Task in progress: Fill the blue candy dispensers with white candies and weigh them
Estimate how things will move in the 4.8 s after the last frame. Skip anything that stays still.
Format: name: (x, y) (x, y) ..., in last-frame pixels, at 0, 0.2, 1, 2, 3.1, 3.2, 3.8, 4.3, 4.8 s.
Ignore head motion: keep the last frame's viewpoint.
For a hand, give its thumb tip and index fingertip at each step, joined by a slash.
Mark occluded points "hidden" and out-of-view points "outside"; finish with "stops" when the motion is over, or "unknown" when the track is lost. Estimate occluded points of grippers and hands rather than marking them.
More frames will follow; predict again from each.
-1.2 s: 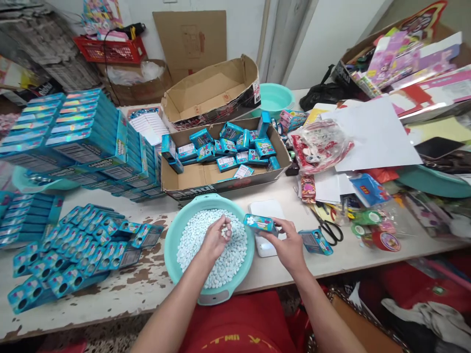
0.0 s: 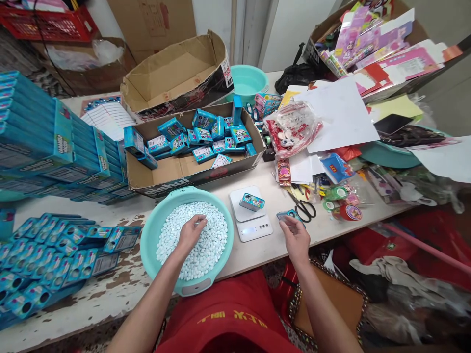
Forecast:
blue candy dispenser: (252, 202) (252, 202) (228, 213) (113, 267) stops
blue candy dispenser: (288, 217) (288, 217) (288, 217) (291, 221) (250, 201) (250, 201) (251, 202) (223, 226) (210, 233)
left hand: (206, 219)/(206, 218) (207, 218)/(208, 217) (202, 202)/(215, 203) (118, 264)/(107, 263) (200, 228)/(204, 229) (202, 225)/(205, 226) (210, 232)/(208, 231) (170, 210)/(176, 224) (167, 205)/(177, 222)
right hand: (282, 221)/(284, 217) (272, 214)/(277, 209) (227, 214)/(228, 206) (285, 221)/(300, 217) (283, 215)/(281, 213) (281, 214)/(279, 212) (251, 207)/(260, 195) (219, 232)/(223, 220) (201, 240)/(206, 227)

